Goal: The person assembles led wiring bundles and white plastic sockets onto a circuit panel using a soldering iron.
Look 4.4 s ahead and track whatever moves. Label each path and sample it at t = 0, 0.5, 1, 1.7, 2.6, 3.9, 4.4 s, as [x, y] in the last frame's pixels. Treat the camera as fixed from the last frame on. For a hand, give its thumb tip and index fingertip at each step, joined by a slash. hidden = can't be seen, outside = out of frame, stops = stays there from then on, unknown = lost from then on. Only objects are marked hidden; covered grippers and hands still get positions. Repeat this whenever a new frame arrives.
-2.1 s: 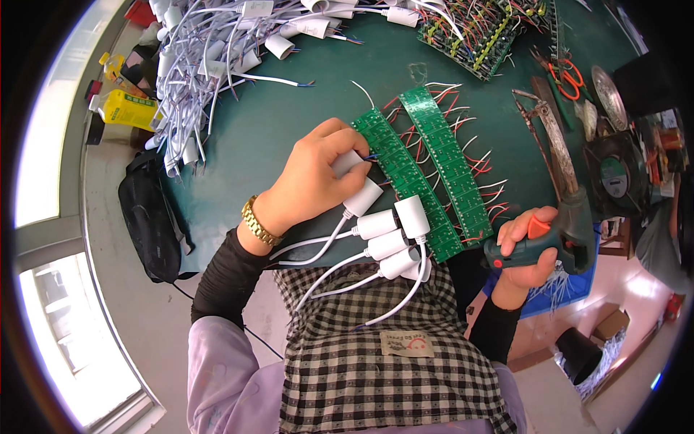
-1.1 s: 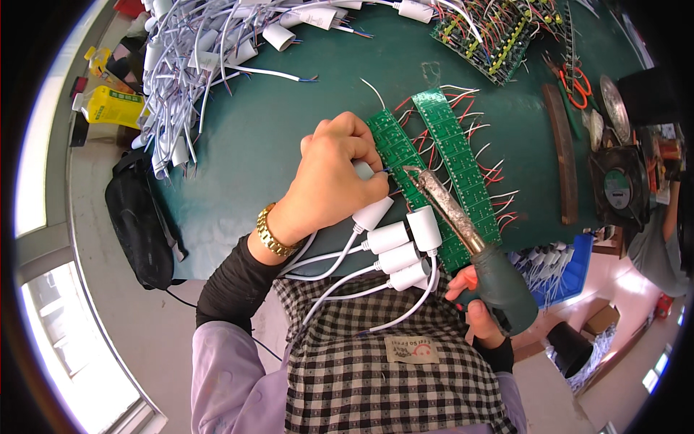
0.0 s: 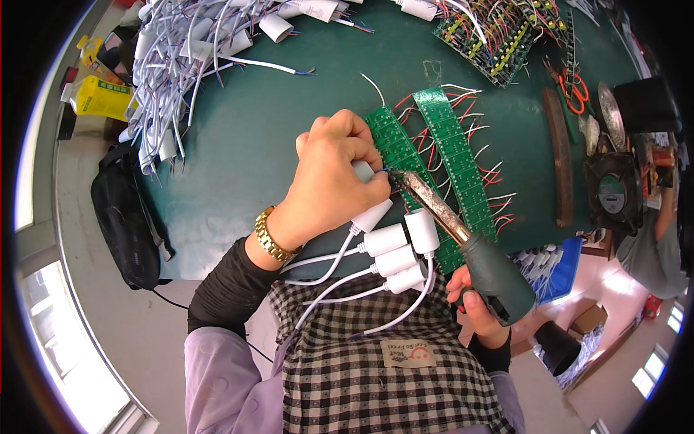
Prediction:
soldering gun: [481, 255] [507, 252] [510, 249] [510, 244] [472, 248] [521, 246] [527, 244]
white socket with cable: [362, 171] [363, 172] [360, 171] [353, 168] [361, 173] [360, 171] [354, 190]
white socket with cable: [197, 50] [197, 50] [197, 50] [197, 50] [197, 50] [197, 50] [212, 60]
left hand: [373, 175]/[367, 170] [376, 178]/[369, 174] [372, 177]/[366, 172] [367, 170]/[364, 162] [368, 177]/[364, 176] [366, 177]/[361, 173] [235, 81]/[206, 55]
right hand: [461, 293]/[458, 282] [491, 296]/[481, 257] [493, 294]/[484, 255] [495, 293]/[482, 252] [456, 297]/[456, 262] [504, 291]/[487, 255] [510, 286]/[503, 248]

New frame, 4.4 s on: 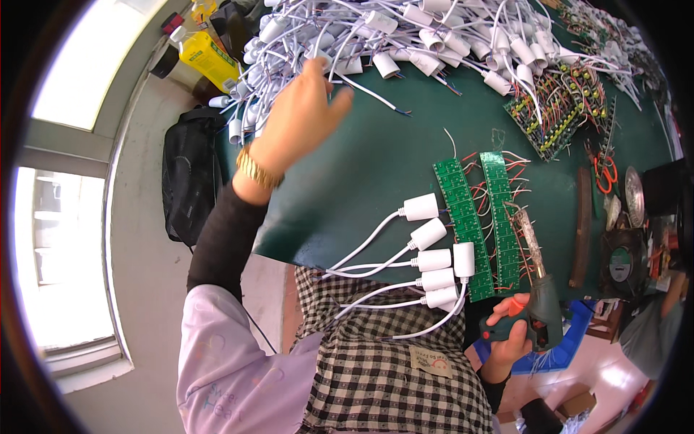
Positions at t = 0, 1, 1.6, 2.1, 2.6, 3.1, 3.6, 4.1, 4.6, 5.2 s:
soldering gun: [542, 291] [529, 302] [529, 298] [530, 301] [526, 287] [520, 282] [508, 292] [500, 287] [504, 289] [507, 289]
white socket with cable: [332, 73] [357, 105] [358, 120] [362, 119] [426, 182] [422, 190] [430, 193] stops
left hand: [349, 98]/[329, 66] [350, 92]/[359, 78] [361, 128]/[363, 118] [366, 128]/[373, 120] [433, 188]/[438, 180] [429, 199]/[429, 193] [436, 200]/[435, 198] [433, 196]/[430, 194] [432, 197]/[428, 193] [434, 195]/[433, 190]
right hand: [522, 322]/[522, 293] [507, 332]/[508, 303] [508, 328]/[507, 299] [509, 330]/[508, 301] [503, 321]/[503, 287] [499, 315]/[495, 285] [479, 326]/[482, 295] [473, 322]/[480, 296] [471, 322]/[479, 296] [476, 319]/[480, 296]

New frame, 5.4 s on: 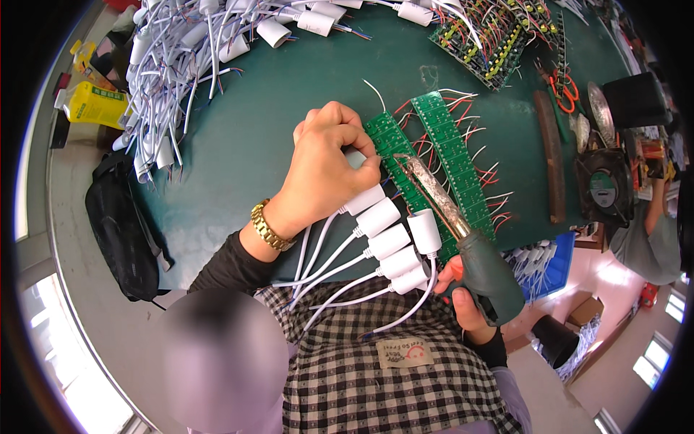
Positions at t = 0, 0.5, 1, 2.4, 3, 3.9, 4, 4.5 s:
soldering gun: [475, 250] [467, 245] [465, 244] [475, 242] [506, 251] [511, 250] [510, 252] [511, 258]
white socket with cable: [355, 158] [354, 159] [354, 160] [353, 158] [351, 157] [348, 180] stops
white socket with cable: hidden hidden hidden hidden hidden hidden [222, 50] [187, 77]
left hand: [367, 161]/[362, 155] [366, 163]/[362, 162] [367, 161]/[361, 156] [368, 161]/[364, 157] [366, 160]/[360, 158] [230, 58]/[213, 59] [225, 56]/[213, 56] [209, 84]/[196, 85]
right hand: [448, 288]/[448, 271] [444, 293]/[448, 264] [444, 288]/[441, 272] [444, 291]/[445, 272] [476, 298]/[475, 257] [485, 285]/[485, 253] [484, 287]/[485, 253] [487, 290]/[487, 261]

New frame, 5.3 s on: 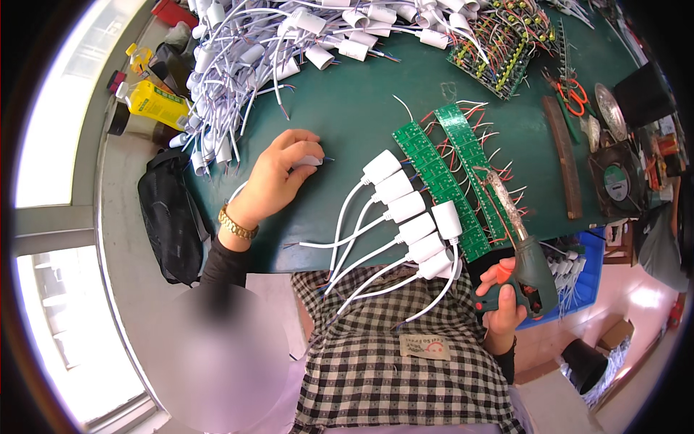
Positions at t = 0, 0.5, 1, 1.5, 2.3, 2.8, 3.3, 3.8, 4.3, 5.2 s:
soldering gun: [529, 255] [528, 242] [525, 238] [517, 220] [518, 223] [515, 220] [526, 229] [542, 219] [548, 181] [511, 210]
white socket with cable: [381, 167] [381, 167] [381, 167] [381, 167] [381, 167] [381, 167] [405, 168] [413, 176] stops
white socket with cable: [307, 162] [323, 135] [371, 142] [380, 145] [354, 143] [346, 150] [372, 176] [348, 130] [381, 153] [388, 160]
left hand: [311, 174]/[322, 156] [328, 146]/[335, 137] [383, 144]/[380, 141] [392, 150]/[388, 144] [364, 145]/[368, 134] [348, 145]/[345, 140] [377, 148]/[386, 164] [365, 131]/[360, 127] [390, 152]/[387, 147] [389, 165]/[389, 156]
right hand: [506, 287]/[506, 259] [505, 280]/[504, 250] [504, 275]/[502, 245] [495, 262]/[495, 231] [501, 264]/[493, 233] [500, 262]/[492, 232] [502, 267]/[496, 234] [523, 261]/[512, 227] [538, 228]/[520, 199] [494, 259]/[494, 235]

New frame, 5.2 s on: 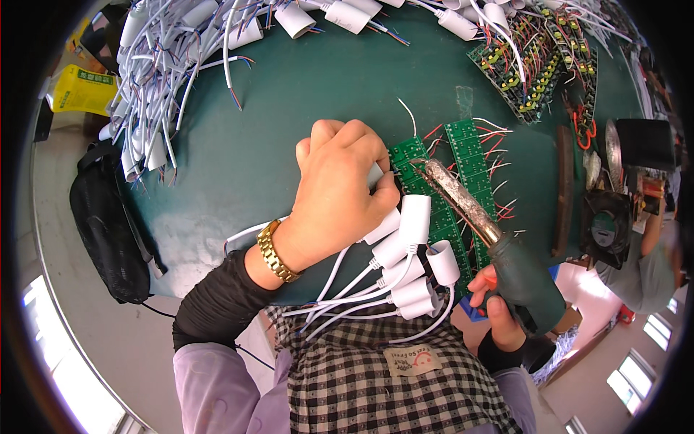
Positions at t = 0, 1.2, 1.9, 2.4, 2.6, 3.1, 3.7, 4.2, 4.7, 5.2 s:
soldering gun: [507, 256] [499, 242] [525, 232] [514, 231] [508, 230] [505, 234] [526, 231] [540, 220] [547, 241] [537, 236]
right hand: [482, 306]/[484, 276] [481, 290]/[481, 274] [511, 285]/[500, 253] [499, 278]/[496, 264] [496, 274]/[493, 254] [490, 276]/[490, 264] [516, 278]/[502, 246] [532, 272]/[512, 239] [533, 299]/[512, 257] [524, 288]/[506, 250]

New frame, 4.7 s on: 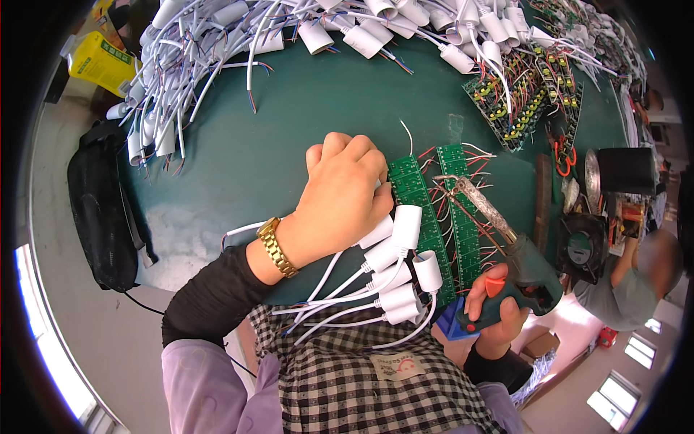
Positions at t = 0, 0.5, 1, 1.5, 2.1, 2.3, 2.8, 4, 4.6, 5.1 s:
soldering gun: [524, 254] [515, 249] [518, 252] [521, 257] [525, 255] [524, 254] [543, 261] [475, 236] [477, 237] [519, 250]
white socket with cable: [377, 184] [375, 185] [367, 206] stops
white socket with cable: hidden hidden hidden [267, 95] [290, 110] [323, 115] [354, 152] [363, 159] [368, 162] [375, 159]
left hand: [375, 187]/[376, 180] [372, 186]/[372, 180] [282, 31]/outside [212, 135]/[230, 82] [299, 132]/[308, 112] [318, 133]/[331, 122] [359, 156]/[366, 145] [370, 167]/[365, 162] [372, 170]/[365, 166] [376, 167]/[369, 163]
right hand: [511, 304]/[492, 269] [503, 295]/[486, 262] [503, 295]/[488, 262] [503, 295]/[491, 261] [509, 295]/[495, 261] [507, 293]/[493, 261] [520, 309]/[504, 268] [461, 287]/[457, 262] [465, 286]/[458, 267] [505, 299]/[489, 257]

